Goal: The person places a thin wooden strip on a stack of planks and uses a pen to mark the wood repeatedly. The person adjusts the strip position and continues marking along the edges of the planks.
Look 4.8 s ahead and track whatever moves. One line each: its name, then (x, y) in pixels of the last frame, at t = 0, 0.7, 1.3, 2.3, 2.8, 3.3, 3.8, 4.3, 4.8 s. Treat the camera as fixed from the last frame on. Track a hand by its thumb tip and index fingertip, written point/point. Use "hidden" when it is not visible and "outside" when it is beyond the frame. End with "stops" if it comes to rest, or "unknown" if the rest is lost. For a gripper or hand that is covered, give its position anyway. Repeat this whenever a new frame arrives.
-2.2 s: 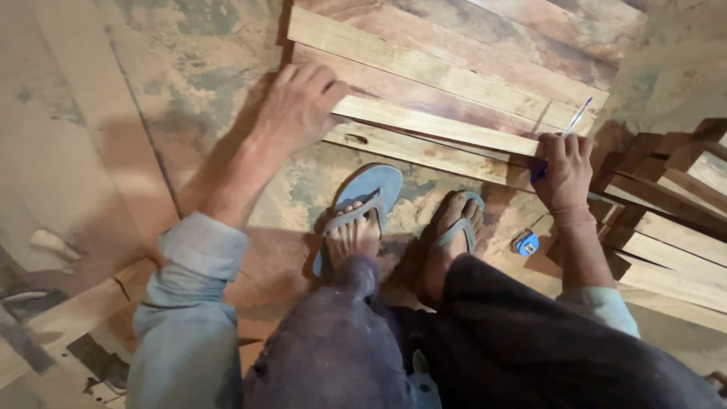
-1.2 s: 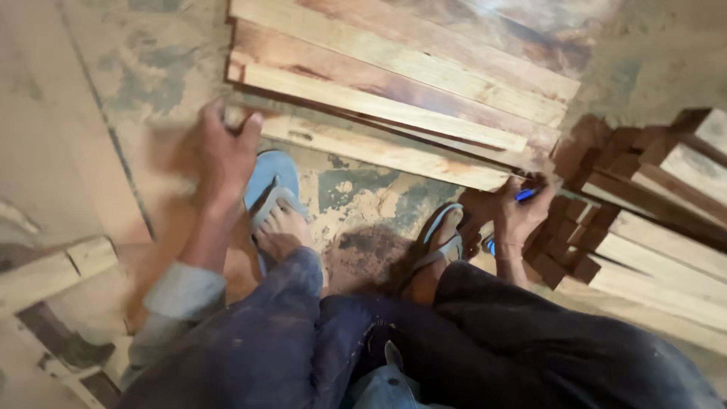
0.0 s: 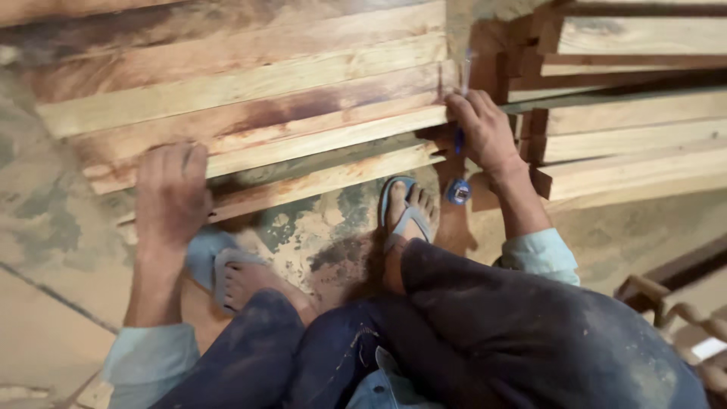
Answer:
blue ballpoint pen: (463, 102) (461, 100) (463, 101) (474, 99) (490, 115) (461, 104) (465, 105) stops
left hand: (196, 177)/(201, 148) (197, 169)/(203, 142) (311, 142)/(317, 120) (310, 141)/(317, 118) (316, 148)/(323, 125) (297, 150)/(299, 128) (299, 152)/(302, 124) (296, 151)/(297, 129) (295, 151)/(297, 131)
right hand: (445, 127)/(449, 98) (449, 116)/(446, 90) (446, 130)/(446, 95) (442, 134)/(456, 94) (454, 123)/(472, 103) (444, 126)/(442, 100) stops

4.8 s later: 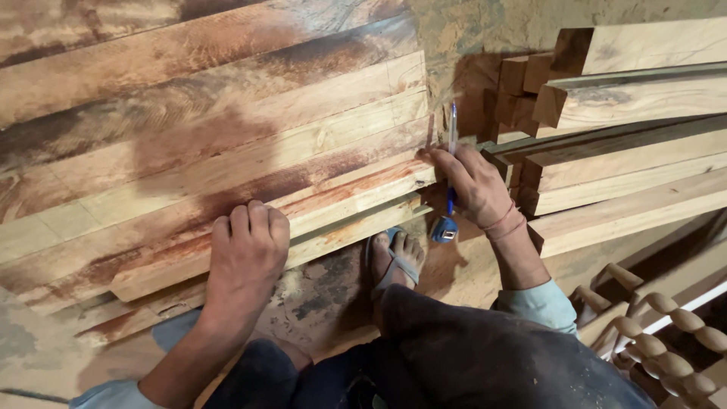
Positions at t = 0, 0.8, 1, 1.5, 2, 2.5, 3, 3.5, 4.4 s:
thin pale wooden strip: (278, 224) (289, 220) (284, 211) (305, 166) (249, 182) (258, 177) (227, 234) (228, 237) (243, 219)
blue ballpoint pen: (452, 157) (490, 155) (474, 169) (377, 162) (329, 184) (332, 183) (152, 272) (199, 248) (442, 144)
left hand: (264, 232)/(263, 209) (272, 232)/(268, 211) (281, 232)/(282, 204) (208, 227)/(193, 201) (127, 255)/(118, 247) (141, 249)/(124, 236) (117, 286)/(78, 268) (116, 285)/(85, 271) (115, 295)/(29, 269)
right hand: (430, 182)/(429, 148) (472, 164)/(474, 156) (458, 173)/(456, 155) (370, 179)/(358, 165) (320, 207)/(310, 183) (332, 202)/(307, 182) (161, 279)/(152, 279) (188, 252)/(156, 251) (414, 173)/(433, 134)

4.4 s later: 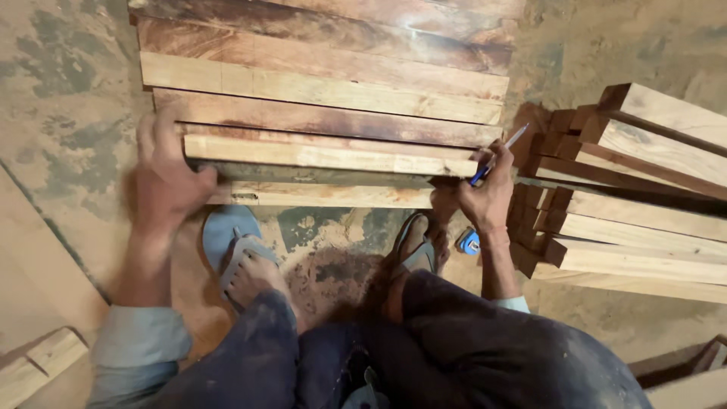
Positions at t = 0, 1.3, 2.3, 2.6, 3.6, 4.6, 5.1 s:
thin pale wooden strip: (329, 153) (318, 120) (318, 123) (309, 128) (302, 129) (407, 147) (406, 151)
blue ballpoint pen: (498, 156) (431, 116) (429, 120) (425, 122) (363, 99) (503, 133) (502, 133)
reddish streaked wooden plank: (329, 139) (325, 182) stops
left hand: (205, 167)/(172, 108) (208, 110)/(201, 109) (214, 116)/(207, 108) (210, 122)/(207, 112) (206, 122)/(202, 111) (355, 139)/(360, 121) (383, 146)/(392, 127)
right hand: (467, 176)/(493, 146) (416, 146)/(413, 117) (412, 144)/(411, 119) (406, 147)/(408, 118) (360, 126)/(347, 105) (495, 152)/(493, 126) (499, 155)/(495, 130)

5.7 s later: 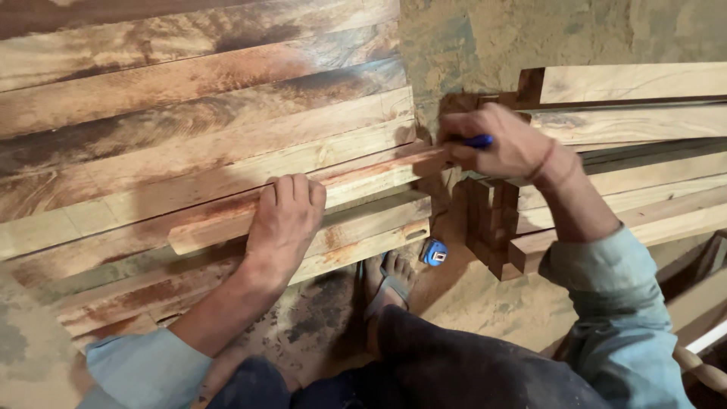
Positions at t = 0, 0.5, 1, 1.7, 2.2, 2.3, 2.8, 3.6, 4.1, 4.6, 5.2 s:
thin pale wooden strip: (332, 191) (317, 185) (317, 185) (335, 169) (300, 151) (302, 152) (304, 157) (294, 183) (294, 182) (304, 172) (173, 174)
blue ballpoint pen: (463, 142) (429, 141) (425, 159) (421, 144) (406, 126) (407, 125) (409, 121) (411, 123) (443, 120) (387, 135) (224, 168)
pinkish plank with dark purple stain: (222, 207) (222, 207) (234, 204) (254, 226) stops
left hand: (289, 205)/(298, 186) (163, 229)/(82, 197) (72, 239)/outside (256, 217)/(256, 181) (226, 187)/(228, 164) (226, 190)/(227, 168) (230, 193)/(229, 162) (227, 200)/(229, 175) (226, 197)/(229, 177) (227, 220)/(227, 198) (84, 216)/(77, 194)
right hand: (453, 146)/(455, 142) (414, 191)/(417, 132) (416, 168)/(413, 143) (422, 170)/(407, 149) (396, 152)/(385, 121) (393, 153)/(387, 120) (405, 151)/(397, 115) (411, 158)/(405, 125) (437, 123)/(434, 130) (396, 175)/(382, 139) (239, 204)/(206, 170)

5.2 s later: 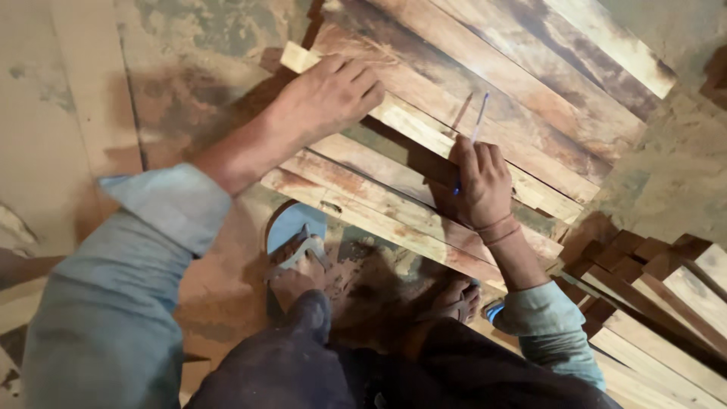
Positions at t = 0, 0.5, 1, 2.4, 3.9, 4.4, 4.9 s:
thin pale wooden strip: (398, 116) (409, 117) (401, 119) (394, 129) (468, 76) (455, 75) (490, 142)
blue ballpoint pen: (471, 142) (475, 140) (472, 142) (460, 128) (555, 236) (596, 143) (610, 188)
pale yellow wooden plank: (437, 130) (437, 130) (437, 130) hidden (421, 162) (423, 177) (423, 177)
left hand: (352, 96)/(371, 81) (354, 95)/(373, 78) (349, 98)/(362, 84) (335, 103)/(359, 85) (306, 107)/(283, 85) (396, 75)/(401, 19) (431, 109)/(447, 100)
right hand: (447, 170)/(461, 135) (444, 169)/(464, 133) (436, 167)/(457, 138) (450, 123)/(453, 132) (559, 222)/(567, 223) (564, 162)/(580, 141) (581, 202)/(601, 175)

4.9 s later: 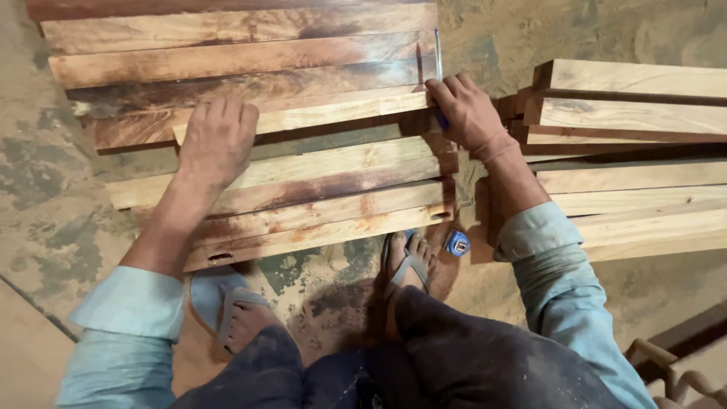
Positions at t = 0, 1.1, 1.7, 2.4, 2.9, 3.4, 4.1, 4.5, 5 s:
thin pale wooden strip: (324, 111) (317, 123) (315, 139) (315, 139) (339, 126) (245, 125) (234, 124) (232, 126) (233, 133)
blue ballpoint pen: (440, 77) (440, 80) (450, 79) (494, 79) (389, 89) (296, 96) (297, 94) (296, 94) (273, 88)
left hand: (242, 124)/(247, 108) (302, 114)/(306, 110) (303, 123)/(308, 109) (310, 128)/(310, 114) (302, 130)/(307, 106) (186, 128)/(180, 126) (161, 129)/(155, 131) (160, 134)/(156, 126) (157, 140)/(154, 129)
right hand: (431, 105)/(422, 73) (433, 115)/(426, 82) (448, 110)/(444, 79) (474, 88)/(481, 99) (392, 120)/(376, 88) (304, 127)/(282, 100) (304, 127)/(280, 97) (299, 130)/(278, 100) (262, 102)/(245, 82)

